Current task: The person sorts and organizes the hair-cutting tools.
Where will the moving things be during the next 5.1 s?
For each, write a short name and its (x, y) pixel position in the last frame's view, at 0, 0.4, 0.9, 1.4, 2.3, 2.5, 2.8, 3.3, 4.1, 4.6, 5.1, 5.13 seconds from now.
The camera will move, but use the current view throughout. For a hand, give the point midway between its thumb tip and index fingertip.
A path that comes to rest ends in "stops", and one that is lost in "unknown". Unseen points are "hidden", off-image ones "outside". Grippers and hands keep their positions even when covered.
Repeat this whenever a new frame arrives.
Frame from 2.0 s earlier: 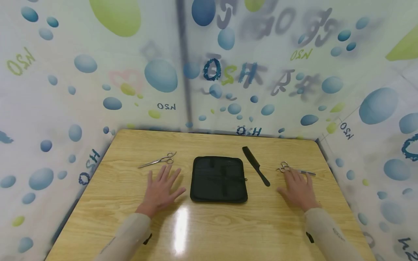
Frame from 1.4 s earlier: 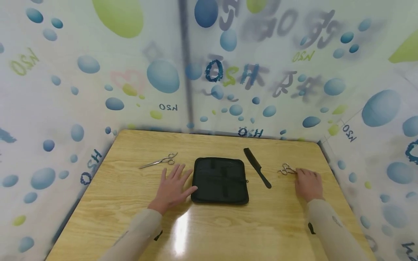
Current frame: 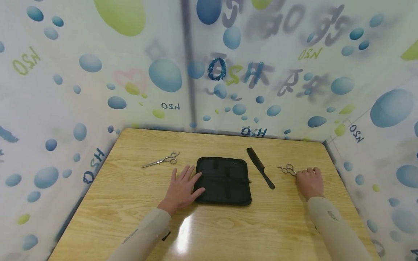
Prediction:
silver thinning scissors: (295, 173) (289, 172) (281, 170) (271, 168) (241, 174) (235, 178) (229, 182) (223, 187) (221, 184) (209, 174) (200, 169) (200, 169)
right hand: (298, 178) (292, 178) (282, 173) (271, 171) (243, 175) (236, 178) (229, 182) (223, 185) (222, 180) (240, 175) (245, 180) (245, 180)

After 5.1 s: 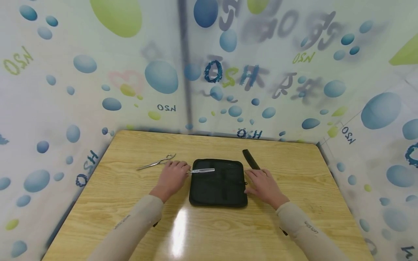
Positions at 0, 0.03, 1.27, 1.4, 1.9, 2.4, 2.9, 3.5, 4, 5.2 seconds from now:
right hand: (242, 181) (241, 181) (237, 186) (237, 187) stops

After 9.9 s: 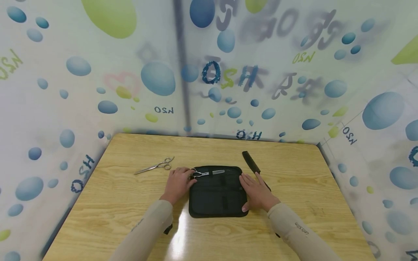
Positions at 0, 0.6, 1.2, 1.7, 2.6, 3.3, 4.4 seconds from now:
left hand: (192, 176) (193, 175) (195, 176) (196, 175) (198, 174) (199, 174) (201, 175)

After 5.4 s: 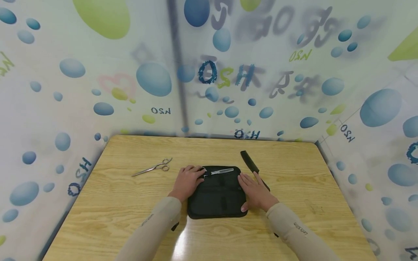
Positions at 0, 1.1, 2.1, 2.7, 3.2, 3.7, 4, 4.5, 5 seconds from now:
silver pointed cutting scissors: (155, 167) (155, 167) (157, 166) (158, 167) (157, 168) (156, 169) (159, 169) (168, 167) (183, 170)
left hand: (201, 175) (174, 168) (150, 168) (148, 173) (147, 172) (147, 175) (149, 175) (159, 171) (172, 173)
right hand: (236, 194) (236, 192) (249, 181) (250, 179) (249, 179) (248, 180) (247, 180) (244, 181) (237, 180)

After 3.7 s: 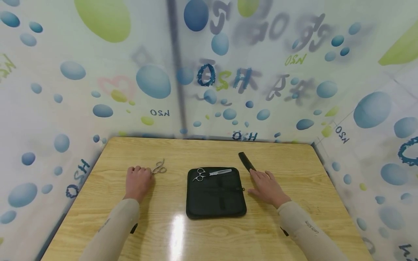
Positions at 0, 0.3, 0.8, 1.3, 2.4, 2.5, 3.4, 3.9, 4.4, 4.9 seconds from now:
silver pointed cutting scissors: (155, 170) (158, 170) (167, 168) (182, 171) (213, 184) (215, 184) (219, 186) (222, 182) (233, 180) (241, 179)
left hand: (145, 177) (148, 176) (158, 172) (171, 174) (206, 183) (207, 183) (211, 186) (194, 181) (186, 192) (186, 197)
right hand: (246, 181) (245, 181) (242, 181) (235, 181) (214, 181) (214, 182) (219, 186) (228, 181) (237, 179) (245, 179)

